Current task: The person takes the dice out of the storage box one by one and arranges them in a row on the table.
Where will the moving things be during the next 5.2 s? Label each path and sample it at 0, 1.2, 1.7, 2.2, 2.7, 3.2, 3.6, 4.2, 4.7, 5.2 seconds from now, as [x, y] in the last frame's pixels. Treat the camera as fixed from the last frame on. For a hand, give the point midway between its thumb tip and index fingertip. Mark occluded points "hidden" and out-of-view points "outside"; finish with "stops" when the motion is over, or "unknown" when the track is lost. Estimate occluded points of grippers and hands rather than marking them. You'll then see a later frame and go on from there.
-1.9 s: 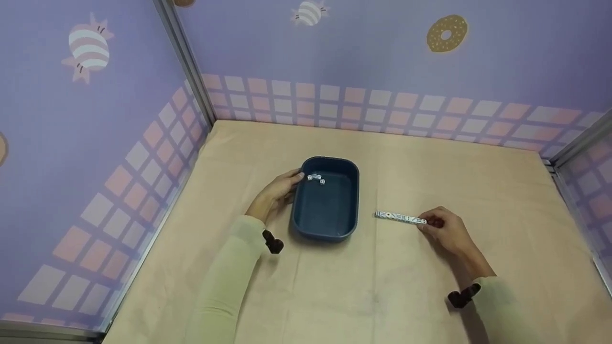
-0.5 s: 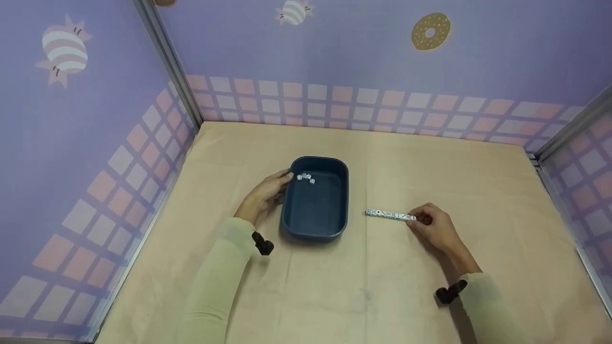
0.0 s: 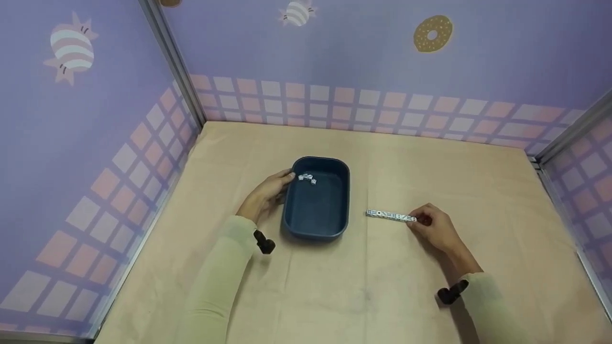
small white die: [314, 182] [314, 182] [314, 182] [313, 182] [310, 194] [308, 193] [335, 190] [408, 205] [419, 219] [419, 220]
right hand: [405, 216] [314, 163] [307, 176] [307, 179] [306, 189] [306, 188] [331, 187] [404, 202] [416, 216] [411, 217]

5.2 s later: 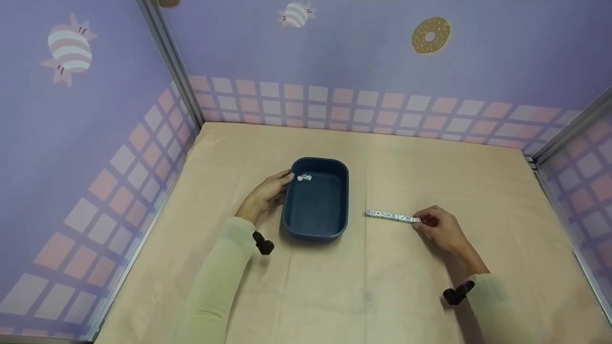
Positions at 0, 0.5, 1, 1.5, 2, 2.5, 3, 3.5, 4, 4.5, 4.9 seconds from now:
small white die: [309, 178] [309, 178] [309, 178] [309, 178] [309, 178] [309, 178] [309, 178] [309, 178] [309, 177] [310, 189] [312, 192]
right hand: [410, 218] [410, 217] [408, 216] [411, 212] [392, 192] [334, 171] [309, 162] [306, 173] [302, 178] [306, 186] [308, 188]

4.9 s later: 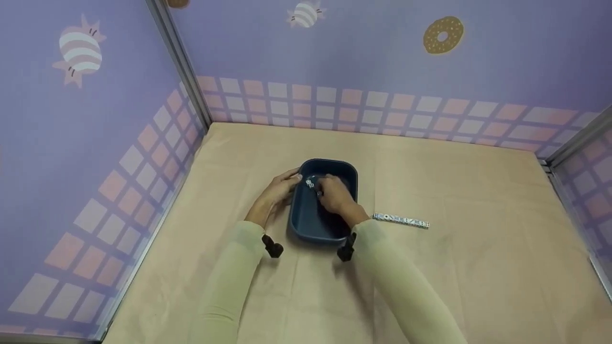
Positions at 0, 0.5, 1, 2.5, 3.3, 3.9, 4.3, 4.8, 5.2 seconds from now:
small white die: [319, 194] [337, 193] [405, 204] [433, 225] stops
right hand: [316, 189] [333, 191] [399, 202] [423, 221] [424, 221] [392, 197] [342, 181] [317, 168] [308, 177]

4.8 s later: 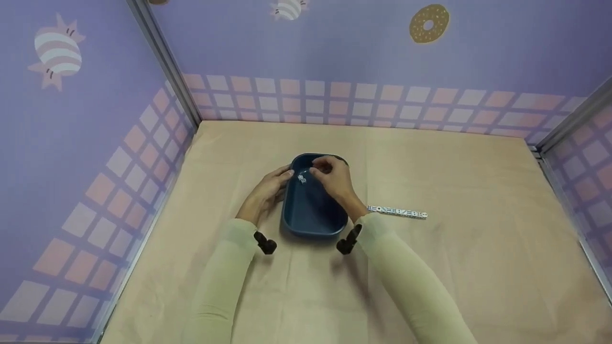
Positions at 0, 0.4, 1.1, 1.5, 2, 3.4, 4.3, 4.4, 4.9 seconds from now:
small white die: [303, 180] [303, 180] [303, 181] [304, 190] [305, 193] [410, 197] [430, 214] stops
right hand: [308, 163] [299, 172] [299, 181] [301, 186] [302, 189] [404, 195] [424, 212] [423, 212] [419, 205]

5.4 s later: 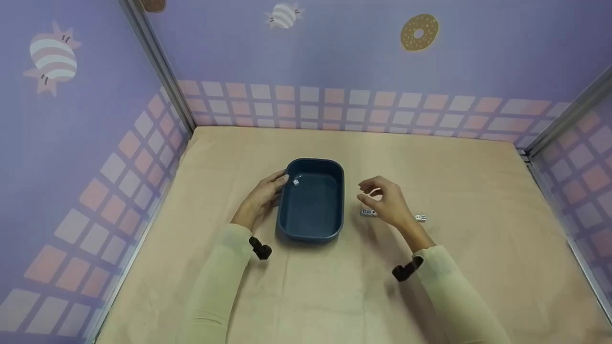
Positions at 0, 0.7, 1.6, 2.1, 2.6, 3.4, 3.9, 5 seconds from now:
small white die: [295, 182] [295, 182] [295, 182] [295, 188] [298, 194] [390, 191] [427, 206] [429, 219]
right hand: [356, 186] [308, 166] [293, 179] [291, 186] [295, 190] [384, 188] [422, 204] [422, 216]

